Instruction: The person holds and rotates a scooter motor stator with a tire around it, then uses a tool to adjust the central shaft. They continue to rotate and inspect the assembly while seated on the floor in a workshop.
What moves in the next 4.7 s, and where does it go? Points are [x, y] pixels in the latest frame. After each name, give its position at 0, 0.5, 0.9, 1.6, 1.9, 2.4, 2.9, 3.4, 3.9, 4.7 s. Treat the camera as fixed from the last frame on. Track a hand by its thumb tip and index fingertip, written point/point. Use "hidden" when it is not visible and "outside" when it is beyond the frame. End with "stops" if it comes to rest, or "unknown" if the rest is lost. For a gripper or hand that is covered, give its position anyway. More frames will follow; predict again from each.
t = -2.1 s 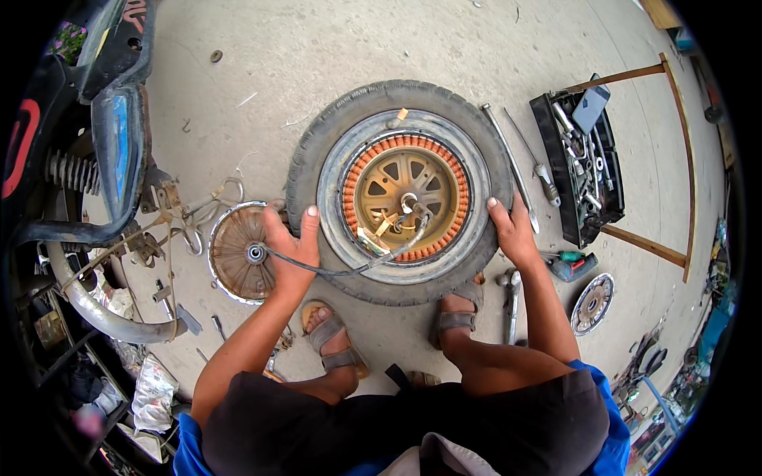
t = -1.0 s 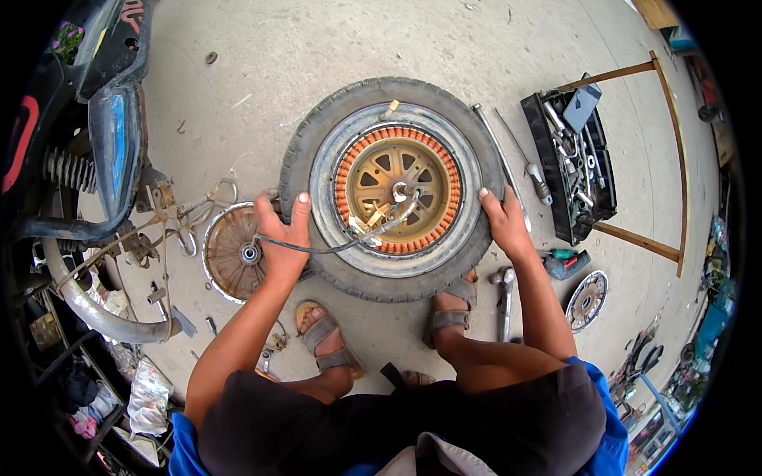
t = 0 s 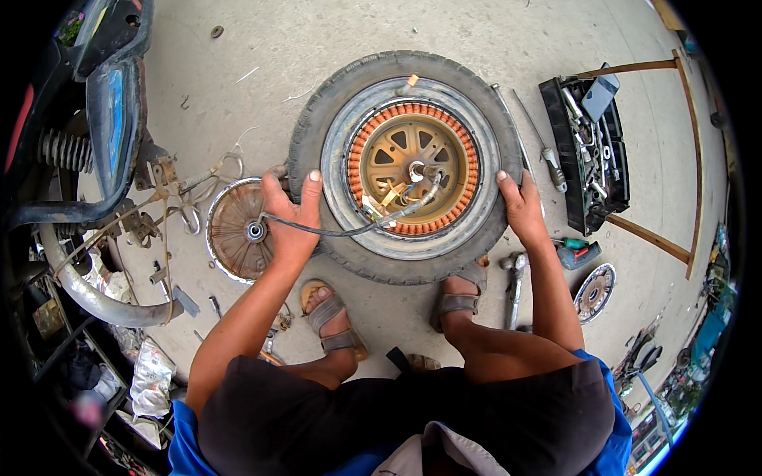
left hand: [315, 175]/[291, 171] [317, 176]/[291, 171] [320, 178]/[289, 170] [320, 186]/[287, 175] [324, 190]/[288, 178] unknown
right hand: [502, 172]/[506, 169] [502, 173]/[505, 170] [502, 176]/[506, 170] [502, 181]/[503, 169] [502, 183]/[503, 170] [499, 184]/[504, 172] [498, 187]/[502, 175] [497, 188]/[502, 176] stops

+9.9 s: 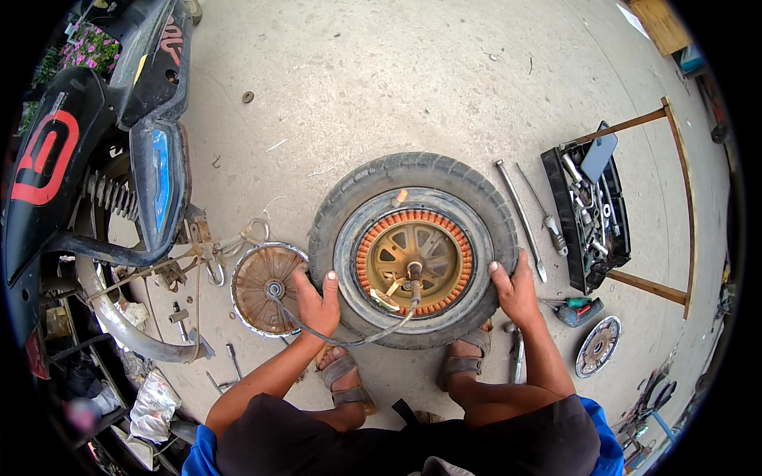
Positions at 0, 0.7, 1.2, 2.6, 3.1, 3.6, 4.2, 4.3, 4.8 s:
left hand: [331, 273]/[309, 263] [333, 270]/[308, 260] [335, 271]/[308, 259] [336, 257]/[311, 248] stops
right hand: [493, 263]/[507, 250] [495, 261]/[504, 246] [496, 260]/[503, 245] [499, 252]/[502, 245] [499, 247]/[504, 244] stops

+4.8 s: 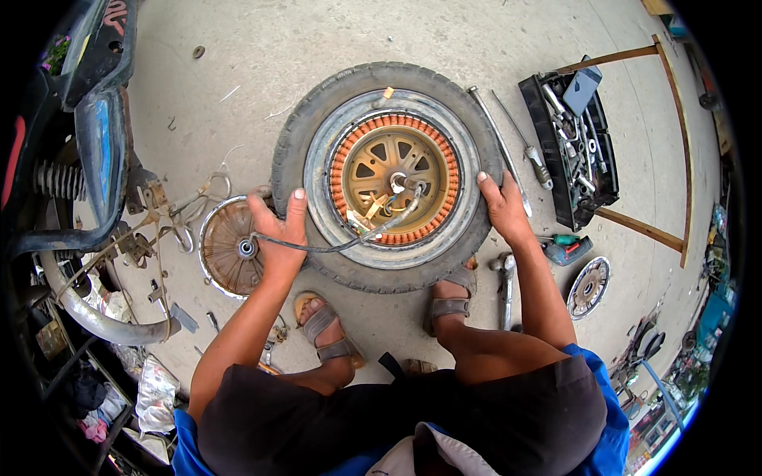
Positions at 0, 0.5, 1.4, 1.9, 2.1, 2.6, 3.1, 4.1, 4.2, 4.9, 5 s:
left hand: [299, 191]/[273, 187] [310, 205]/[281, 191] [352, 303]/[338, 285] [311, 333]/[315, 332] [300, 350]/[308, 350] [296, 356]/[305, 357] [303, 360]/[312, 361] [320, 358]/[326, 362] [321, 358]/[326, 362] [345, 354]/[347, 359] [351, 350]/[354, 355]
right hand: [481, 172]/[486, 171] [491, 170]/[497, 168] [487, 162]/[491, 178] [479, 164]/[479, 177] [485, 177]/[481, 186] [500, 249]/[494, 248] [477, 304]/[478, 303] [477, 320]/[479, 321] [477, 320]/[479, 322] [442, 329]/[447, 327] [445, 338]/[447, 335]

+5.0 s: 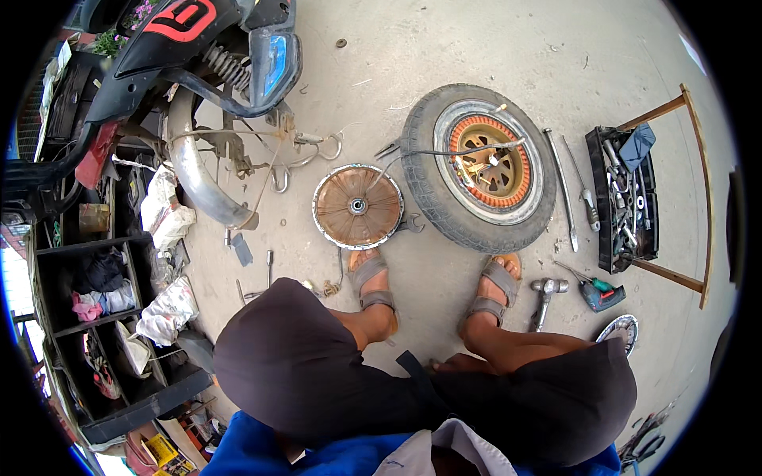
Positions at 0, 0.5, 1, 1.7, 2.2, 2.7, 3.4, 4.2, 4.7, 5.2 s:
left hand: [399, 312]/[398, 320] [402, 315]/[400, 324] [377, 313]/[374, 320] [371, 304]/[367, 311] [376, 302]/[371, 309] [378, 302]/[371, 309] [378, 303]/[372, 310] [378, 304]/[370, 310] [375, 302]/[367, 308] [373, 300]/[365, 307]
right hand: [474, 350]/[477, 349] [475, 359]/[474, 360] [502, 316]/[505, 323] [493, 296]/[499, 299] [485, 293]/[499, 297] stops

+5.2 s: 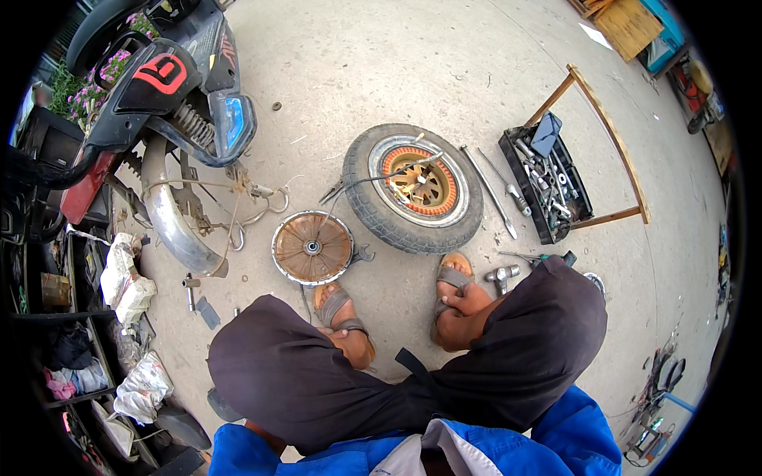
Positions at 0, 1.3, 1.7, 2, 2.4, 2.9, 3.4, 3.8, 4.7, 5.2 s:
scooter wheel with tire and exposed motor stator: [416, 187] [412, 192] [413, 187] [420, 193] [436, 229] [421, 242] [424, 248] [425, 251] [427, 256] [432, 229]
left hand: [344, 337]/[337, 346] [327, 173]/[324, 190] [366, 157]/[358, 172] [378, 204]/[359, 189] [375, 283]/[374, 233] [352, 302]/[356, 249] [353, 302]/[353, 250] [353, 303]/[352, 251] [353, 303]/[349, 252] [365, 281]/[356, 242]
right hand: [445, 299]/[459, 304] [482, 202]/[476, 223] [472, 193]/[465, 209] [499, 226]/[485, 233] [541, 264]/[519, 257] [531, 262]/[517, 271] [529, 263]/[515, 271] [529, 264]/[514, 271] [528, 262]/[513, 270] [534, 231]/[523, 235]

